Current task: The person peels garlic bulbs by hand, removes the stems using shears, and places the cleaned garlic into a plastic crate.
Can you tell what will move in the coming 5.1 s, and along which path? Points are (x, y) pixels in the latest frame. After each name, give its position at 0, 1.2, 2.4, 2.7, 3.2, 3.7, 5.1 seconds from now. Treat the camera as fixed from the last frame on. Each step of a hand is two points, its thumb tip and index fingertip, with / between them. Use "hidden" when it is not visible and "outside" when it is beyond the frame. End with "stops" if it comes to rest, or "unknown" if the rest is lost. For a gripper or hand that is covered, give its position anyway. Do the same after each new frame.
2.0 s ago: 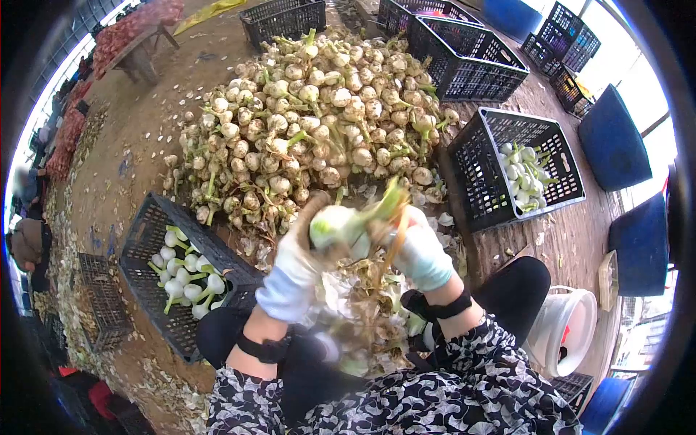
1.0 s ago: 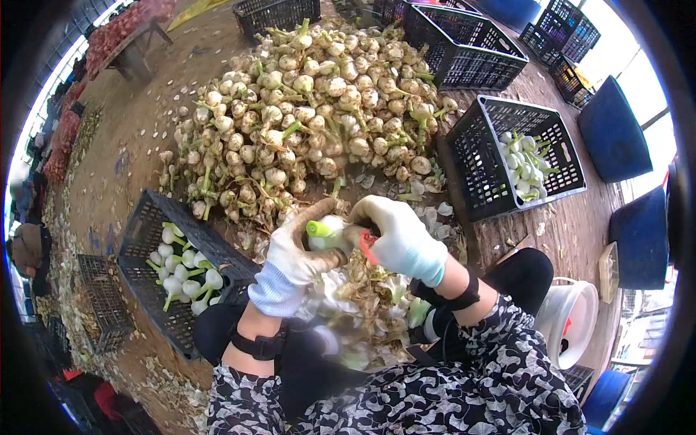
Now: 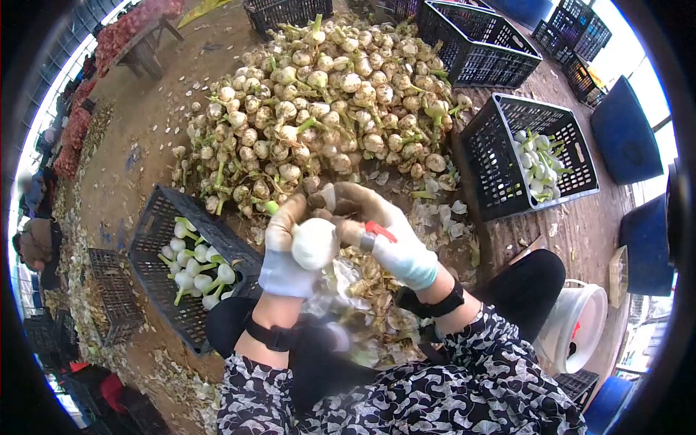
garlic bulb with long green stem: hidden (311, 204) (325, 213) (335, 216) (337, 224) (346, 208) (332, 225)
left hand: (292, 199)/(313, 194) (252, 208)/(245, 195) (333, 217)/(310, 183) (321, 205)/(328, 201) (345, 220)/(344, 199) (338, 219)/(342, 197) (314, 228)/(337, 203)
right hand: (346, 227)/(341, 186) (334, 178)/(328, 176) (353, 209)/(346, 209) (359, 214)/(355, 205) (368, 226)/(368, 215) (393, 190)/(383, 186) (460, 182)/(454, 162)

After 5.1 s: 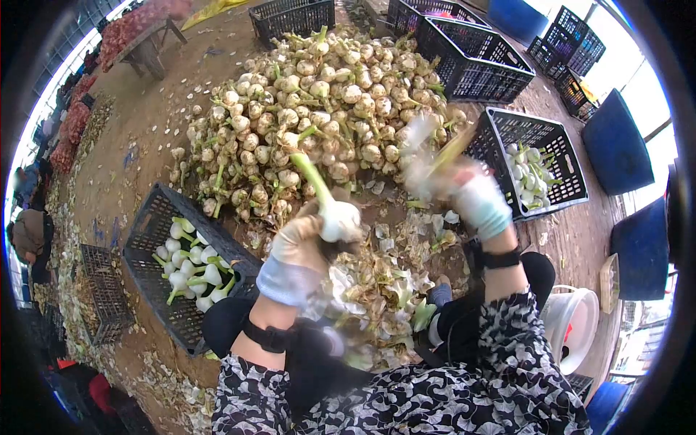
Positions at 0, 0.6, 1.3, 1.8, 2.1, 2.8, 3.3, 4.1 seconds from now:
garlic bulb with long green stem: (339, 221) (328, 218) (334, 216) (326, 227) (324, 234) hidden hidden hidden
left hand: (323, 222)/(344, 202) (311, 207)/(323, 194) (313, 204)/(318, 197) (302, 210)/(313, 205) (307, 202)/(322, 208) (337, 199)/(349, 199) (357, 194)/(360, 195) (369, 209)/(359, 186)
right hand: (455, 187)/(450, 169) (386, 195)/(374, 188) (359, 210)/(352, 211) (366, 215)/(364, 216) (360, 233)/(362, 201) (453, 205)/(454, 205) (404, 200)/(408, 186) (400, 192)/(383, 199)

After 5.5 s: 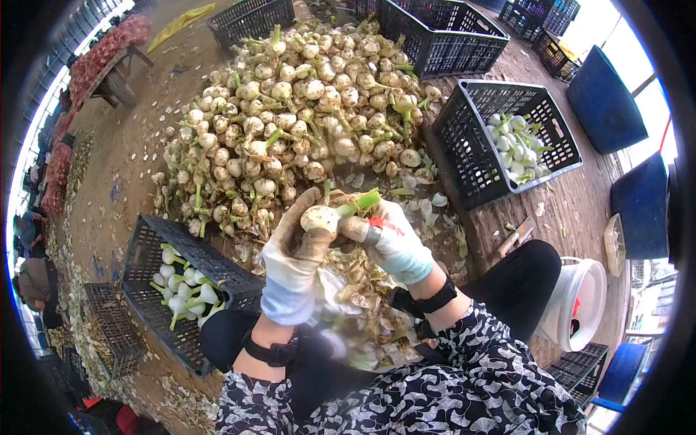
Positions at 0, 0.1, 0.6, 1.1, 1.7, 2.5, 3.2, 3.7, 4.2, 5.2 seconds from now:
small garlic bulb with thin green stem: (320, 221) (325, 222) (319, 226) (332, 220) (337, 233) (338, 245) (305, 229) (302, 228) (286, 242) hidden
left hand: (332, 227)/(315, 196) (340, 230)/(315, 195) (298, 210)/(320, 209) (325, 226)/(321, 203) (347, 251)/(330, 209) (340, 253)/(339, 224) (297, 228)/(300, 202) (285, 216)/(291, 198) (257, 211)/(274, 213) (292, 212)/(298, 203)
right hand: (348, 221)/(337, 212) (347, 221)/(338, 211) (342, 233)/(339, 223) (355, 229)/(353, 225) (351, 221)/(356, 222) (361, 226)/(362, 219) (337, 221)/(339, 215) (330, 222)/(328, 221) (343, 238)/(346, 219) (385, 139)/(404, 125)

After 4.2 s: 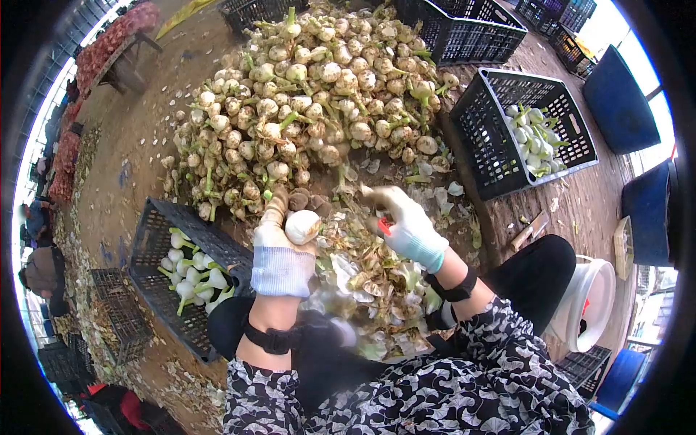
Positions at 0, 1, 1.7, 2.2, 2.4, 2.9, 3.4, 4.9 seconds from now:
garlic bulb with short green stem: hidden hidden (352, 210) (331, 200) (323, 203) (328, 203) (342, 222) (353, 236)
left hand: (272, 193)/(290, 196) (310, 195)/(316, 186) (330, 189)/(347, 183) (365, 218)/(315, 176) (350, 218)/(312, 179) (328, 199)/(322, 177) (366, 230)/(350, 195) (359, 252)/(346, 203)
right hand: (361, 224)/(365, 204) (403, 124)/(423, 111) (381, 166)/(376, 151) (355, 185)/(354, 194) (351, 196)/(352, 207) (368, 207)/(358, 190) (388, 196)/(386, 186) (373, 221)/(375, 217)

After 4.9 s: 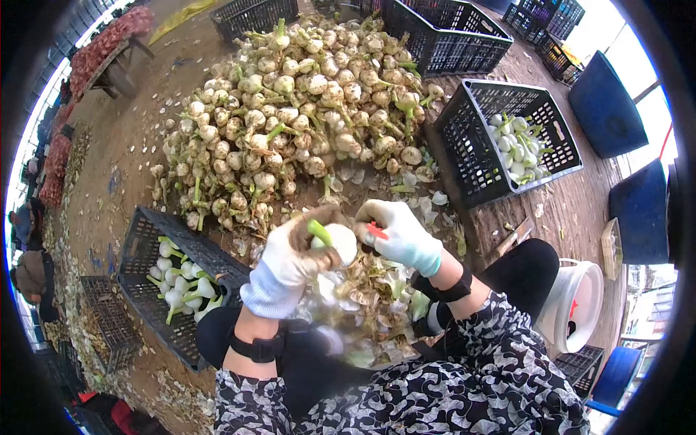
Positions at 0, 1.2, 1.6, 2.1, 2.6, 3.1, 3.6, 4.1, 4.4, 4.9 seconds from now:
garlic bulb with short green stem: (336, 245) (305, 243) (313, 234) (336, 229) hidden hidden hidden hidden hidden hidden
large garlic bulb with green stem: hidden hidden hidden hidden (384, 145) (359, 176) (303, 206) (293, 215) stops
left hand: (342, 260)/(329, 213) (281, 209)/(297, 196) (294, 207)/(305, 206) (320, 210)/(310, 190) (305, 206)/(302, 198) (308, 205)/(313, 206) (337, 220)/(278, 178) (334, 232)/(269, 182) (328, 231)/(267, 182) (264, 207)/(284, 187)
right hand: (356, 231)/(358, 227) (332, 236)/(334, 225) (332, 237)/(336, 222) (344, 236)/(344, 196) (388, 144)/(399, 133) (380, 169)/(358, 171) (329, 185)/(327, 177) (310, 189)/(311, 182) (317, 195)/(316, 190) (327, 205)/(322, 190)

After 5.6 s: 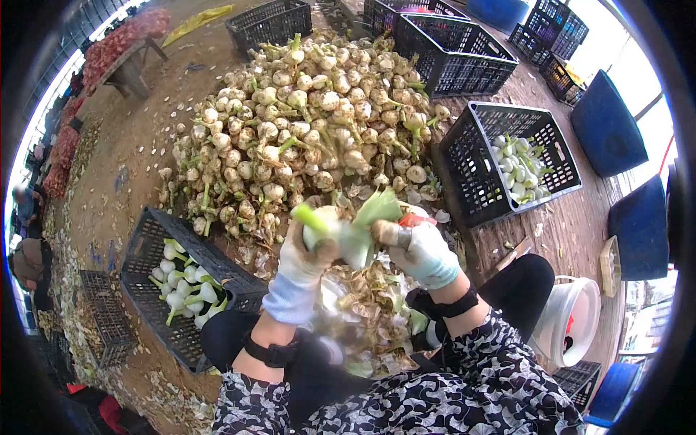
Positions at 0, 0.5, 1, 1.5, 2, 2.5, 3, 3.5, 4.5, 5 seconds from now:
large garlic bulb with green stem: (323, 232) (338, 245) (342, 244) (340, 238) (303, 240) (222, 247) hidden hidden hidden hidden
garlic bulb with green stem: hidden hidden hidden hidden hidden hidden hidden (305, 218) (318, 225) (318, 223)
left hand: (332, 236)/(315, 203) (357, 270)/(337, 211) (353, 269)/(336, 215) (346, 265)/(330, 202) (272, 220)/(283, 211) (202, 228)/(186, 216) (268, 223)/(254, 207) (299, 214)/(305, 206) (340, 243)/(299, 194) (312, 222)/(310, 207)
right hand: (375, 236)/(366, 224) (376, 224)/(382, 223) (372, 237)/(371, 227) (363, 231)/(355, 214) (359, 236)/(357, 222) (336, 282)/(328, 273) (350, 162)/(351, 146) (329, 225)/(330, 204) (339, 210)/(332, 194) (345, 221)/(341, 203)

